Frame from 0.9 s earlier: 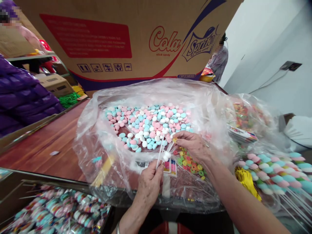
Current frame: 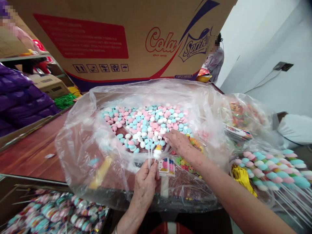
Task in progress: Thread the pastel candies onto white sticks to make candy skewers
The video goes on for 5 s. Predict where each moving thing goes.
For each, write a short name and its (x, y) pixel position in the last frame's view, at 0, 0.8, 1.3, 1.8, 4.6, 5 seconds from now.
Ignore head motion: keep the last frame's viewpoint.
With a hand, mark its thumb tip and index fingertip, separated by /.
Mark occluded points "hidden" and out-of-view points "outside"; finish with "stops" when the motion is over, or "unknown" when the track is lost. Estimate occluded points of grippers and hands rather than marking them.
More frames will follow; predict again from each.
bunch of white sticks: (150, 157) (148, 157) (149, 157) (156, 155) (151, 156) (151, 156)
blue pastel candy: hidden hidden hidden (170, 136) (159, 148) (159, 148)
left hand: (157, 163)/(158, 168) (157, 162)/(157, 166) (157, 162)/(158, 165) (160, 164)/(160, 174) (158, 162)/(157, 175) (158, 163)/(157, 176)
right hand: (169, 138)/(165, 138) (164, 143)/(160, 143) (163, 144)/(158, 142) (171, 135)/(175, 134) (183, 143)/(180, 147) (182, 143)/(178, 146)

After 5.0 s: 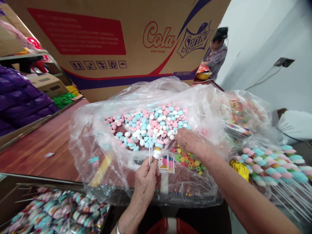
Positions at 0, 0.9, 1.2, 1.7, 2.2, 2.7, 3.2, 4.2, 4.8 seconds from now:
bunch of white sticks: (150, 154) (159, 150) (158, 150) (158, 152) (148, 155) (145, 154) (147, 154) (151, 153) (157, 151)
pastel candy skewer: (157, 150) (165, 151) (164, 151) (164, 153) (156, 149) (154, 147) (155, 147) (159, 148) (165, 147)
yellow ring candy: (158, 149) (164, 152) (163, 151) (164, 154) (155, 150) (154, 149) (154, 149) (158, 150) (163, 151)
blue pastel candy: (158, 146) (166, 149) (165, 148) (165, 150) (156, 147) (154, 146) (155, 146) (159, 146) (165, 148)
pink pastel candy: (159, 142) (167, 145) (166, 144) (167, 147) (157, 143) (154, 142) (156, 142) (161, 143) (167, 144)
green ring candy: hidden (170, 137) (169, 137) (168, 144) (158, 139) (155, 138) (157, 138) (162, 139) (168, 141)
right hand: (181, 140)/(177, 143) (169, 141)/(169, 136) (170, 140)/(167, 135) (171, 147)/(165, 147) (169, 137)/(167, 140) (176, 133)/(173, 132) (173, 138)/(170, 137) (172, 141)/(170, 140) (172, 136)/(168, 132)

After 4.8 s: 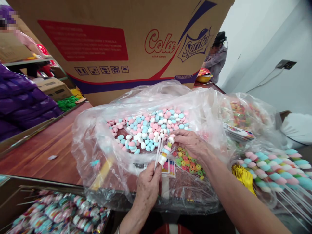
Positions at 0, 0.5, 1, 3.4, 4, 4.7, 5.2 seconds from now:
bunch of white sticks: (158, 155) (157, 155) (155, 155) hidden (157, 157) (148, 155) (146, 157)
white and pink candy: (172, 138) (168, 140) (166, 146) hidden hidden hidden hidden
right hand: (173, 139)/(169, 135) (171, 141)/(164, 136) (170, 147)/(162, 143) (300, 154)/(288, 147) (162, 156)/(163, 161) (140, 150)/(136, 148) (158, 143)/(159, 143)

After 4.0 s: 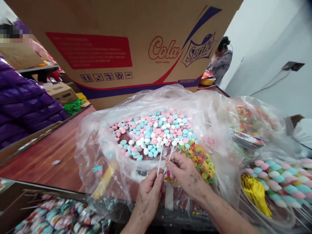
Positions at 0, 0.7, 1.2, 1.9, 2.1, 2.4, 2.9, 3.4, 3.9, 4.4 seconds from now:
bunch of white sticks: (161, 164) (151, 162) (149, 164) (148, 163) (148, 163) (152, 162) (154, 163) stops
left hand: (163, 174)/(165, 181) (154, 174)/(157, 185) (153, 175)/(155, 188) (151, 175)/(154, 188) (151, 174)/(154, 186) (155, 174)/(156, 186) (157, 173)/(157, 184) stops
right hand: (166, 164)/(167, 169) (143, 155)/(139, 153) (161, 149)/(163, 149) (130, 156)/(131, 154) (153, 143)/(152, 143) (166, 134)/(163, 134) (179, 153)/(172, 152) (174, 160)/(171, 161) (190, 149)/(186, 149) (186, 152)/(181, 150)

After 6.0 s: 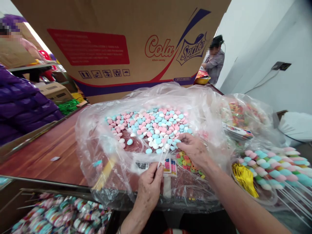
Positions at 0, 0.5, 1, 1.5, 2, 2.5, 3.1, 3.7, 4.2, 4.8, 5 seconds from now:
blue pastel candy: (177, 142) (178, 139) (178, 139) (177, 140) (171, 143) (167, 148) (163, 155) (163, 155) (164, 156) (164, 156) (168, 157)
right hand: (177, 144)/(177, 141) (178, 139)/(181, 138) (179, 139)/(181, 137) (177, 142)/(178, 138) (174, 146)/(172, 142) (171, 150)/(167, 147) (185, 144)/(184, 146) (184, 146)/(179, 145) (181, 148)/(178, 150) (182, 150)/(178, 150) (179, 144)/(177, 145)

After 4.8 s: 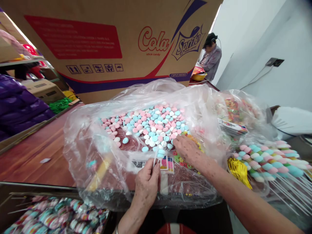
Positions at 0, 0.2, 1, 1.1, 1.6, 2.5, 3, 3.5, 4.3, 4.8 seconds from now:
orange-yellow ring candy: hidden (175, 140) (172, 139) (170, 142) (159, 146) (158, 146) (161, 146) stops
white pastel candy: hidden hidden hidden hidden hidden (165, 139) (169, 138) (170, 136) (168, 132) (167, 134)
right hand: (179, 147)/(175, 147) (176, 141)/(174, 142) (175, 142)/(172, 141) (175, 144)/(172, 143) (177, 136)/(173, 136) (164, 145)/(161, 143) (169, 138)/(171, 137) (171, 135)/(174, 133) (169, 132)/(171, 131) (167, 133)/(167, 131)

